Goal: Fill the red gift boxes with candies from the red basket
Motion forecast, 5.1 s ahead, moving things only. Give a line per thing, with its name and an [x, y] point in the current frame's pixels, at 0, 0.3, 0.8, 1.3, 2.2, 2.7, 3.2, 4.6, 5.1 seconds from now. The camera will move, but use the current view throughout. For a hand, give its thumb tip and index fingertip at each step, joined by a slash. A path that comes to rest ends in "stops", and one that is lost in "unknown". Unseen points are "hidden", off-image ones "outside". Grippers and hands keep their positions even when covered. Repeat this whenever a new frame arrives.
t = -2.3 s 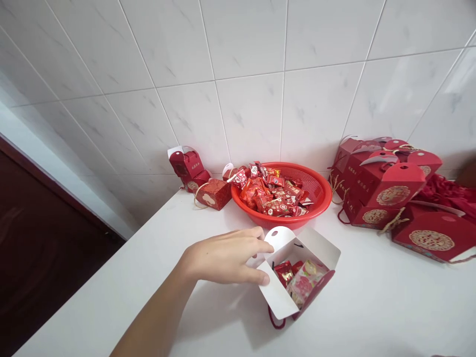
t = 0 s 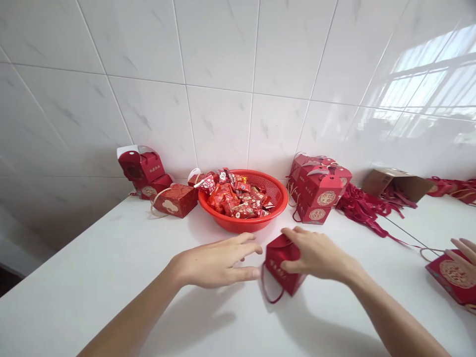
small red gift box with cord handle: [286, 264] [349, 221] [344, 206] [348, 209] stops
small red gift box with cord handle: [141, 166] [141, 166] [141, 166] [141, 166] [141, 166] [141, 165] [142, 158] [245, 254] [242, 265]
left hand: [260, 270]/[261, 258] [256, 277]/[258, 262] [253, 277]/[257, 262] [252, 279]/[256, 263] [165, 184]/[164, 176] [151, 171]/[139, 155] [113, 153]/[124, 151] [247, 240]/[241, 232] [212, 270]/[235, 233]
right hand: [286, 260]/[287, 243] [342, 215]/[345, 207] [343, 189]/[345, 183] [292, 223]/[288, 209] [296, 222]/[292, 216] [289, 226]/[283, 224] [288, 226]/[283, 226] [268, 251]/[256, 257] [254, 282]/[256, 249]

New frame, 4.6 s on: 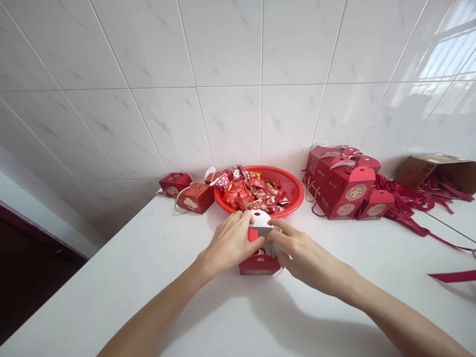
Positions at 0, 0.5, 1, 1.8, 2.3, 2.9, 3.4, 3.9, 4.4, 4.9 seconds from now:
small red gift box with cord handle: [260, 250] [257, 260] [262, 268] [263, 257] stops
thin red plastic bag: [237, 194] [237, 194] [237, 194] [237, 194] [236, 192] [244, 191] [243, 185] [240, 186] [250, 179] [263, 168]
left hand: [261, 236]/[255, 228] [228, 263]/[250, 229] unknown
right hand: [283, 247]/[270, 253] [269, 277]/[271, 245] [277, 282]/[265, 233] [270, 195]/[267, 194] [257, 185]/[255, 181] [247, 187]/[248, 183] [252, 188]/[250, 184] [270, 176]/[271, 179] [272, 170]/[277, 175] [283, 154]/[288, 162]

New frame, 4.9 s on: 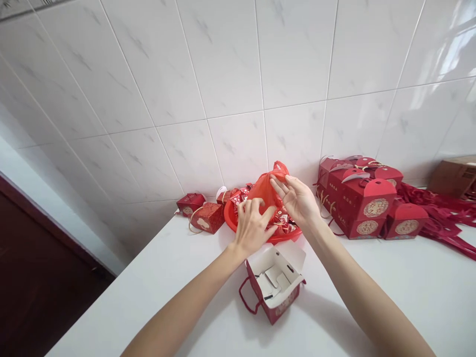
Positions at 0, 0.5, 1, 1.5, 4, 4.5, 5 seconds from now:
thin red plastic bag: [266, 189] [261, 176] [263, 174] [254, 171] hidden hidden hidden
left hand: [271, 220]/[271, 210] [251, 165]/[253, 170] [258, 130]/[255, 138] [239, 114]/[247, 127] unknown
right hand: [285, 175]/[291, 182] [294, 172]/[297, 168] [292, 178]/[295, 170] [270, 199]/[270, 195] [319, 166]/[317, 168] [320, 166]/[318, 167] [315, 168]/[312, 171]

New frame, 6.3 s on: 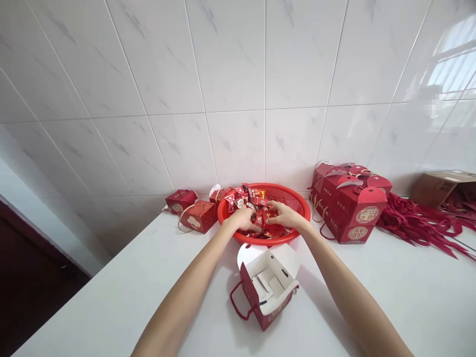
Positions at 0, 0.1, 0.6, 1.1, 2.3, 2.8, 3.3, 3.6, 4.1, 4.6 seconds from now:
handful of red wrapped candies: hidden hidden hidden hidden [273, 202] [272, 206] [276, 200] [272, 200] [282, 198] [283, 198]
left hand: [258, 232]/[254, 222] [258, 229]/[254, 225] [258, 201]/[254, 201] [253, 194]/[253, 202] [265, 209]/[259, 207] [270, 217]/[256, 206] [262, 203]/[259, 200] [263, 203]/[259, 201] [253, 217]/[255, 215] [257, 224]/[259, 219]
right hand: [266, 221]/[262, 204] [266, 223]/[262, 205] [267, 210]/[265, 195] [268, 203]/[272, 200] [270, 209]/[273, 197] [262, 211]/[277, 207] [269, 203]/[273, 197] [266, 205]/[270, 200] [273, 199]/[280, 195] [274, 198]/[278, 195]

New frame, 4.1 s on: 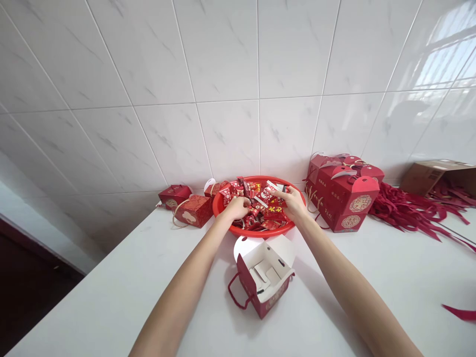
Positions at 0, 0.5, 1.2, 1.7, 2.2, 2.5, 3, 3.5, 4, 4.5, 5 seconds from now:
small red gift box with cord handle: [264, 277] [264, 277] [264, 277] [264, 277] [262, 281] [261, 283] [268, 287] [271, 291] [270, 290] [276, 286] [277, 276]
red and gold wrapped candy: hidden [251, 208] [264, 276] [264, 276] hidden hidden hidden hidden hidden hidden hidden
handful of red wrapped candies: [277, 189] [279, 189] [276, 190] [265, 220] [258, 269] [257, 280] [268, 286] hidden hidden hidden hidden
left hand: [249, 210]/[251, 208] [253, 216]/[255, 211] [252, 230]/[259, 218] [247, 253]/[242, 252] unknown
right hand: [268, 191]/[275, 187] [269, 190]/[274, 187] [269, 192]/[267, 186] [250, 225]/[252, 224] [254, 246]/[257, 241] [257, 241]/[264, 242] [293, 269]/[293, 249] [285, 313]/[288, 289] [273, 290]/[286, 267] [268, 273]/[279, 260] [263, 274]/[273, 252]

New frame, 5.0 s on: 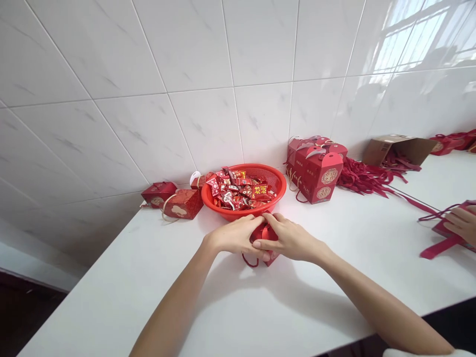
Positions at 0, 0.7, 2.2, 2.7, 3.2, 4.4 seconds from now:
small red gift box with cord handle: [266, 243] [364, 191] [345, 186] stops
small red gift box with cord handle: [159, 194] [159, 194] [159, 194] [158, 188] [172, 174] [261, 225]
left hand: [269, 260]/[265, 236] [257, 228]/[261, 215] [157, 197]/[158, 194] [169, 192]/[168, 194] [163, 174]/[156, 178] outside
right hand: [254, 242]/[261, 226] [354, 187]/[361, 181] unknown

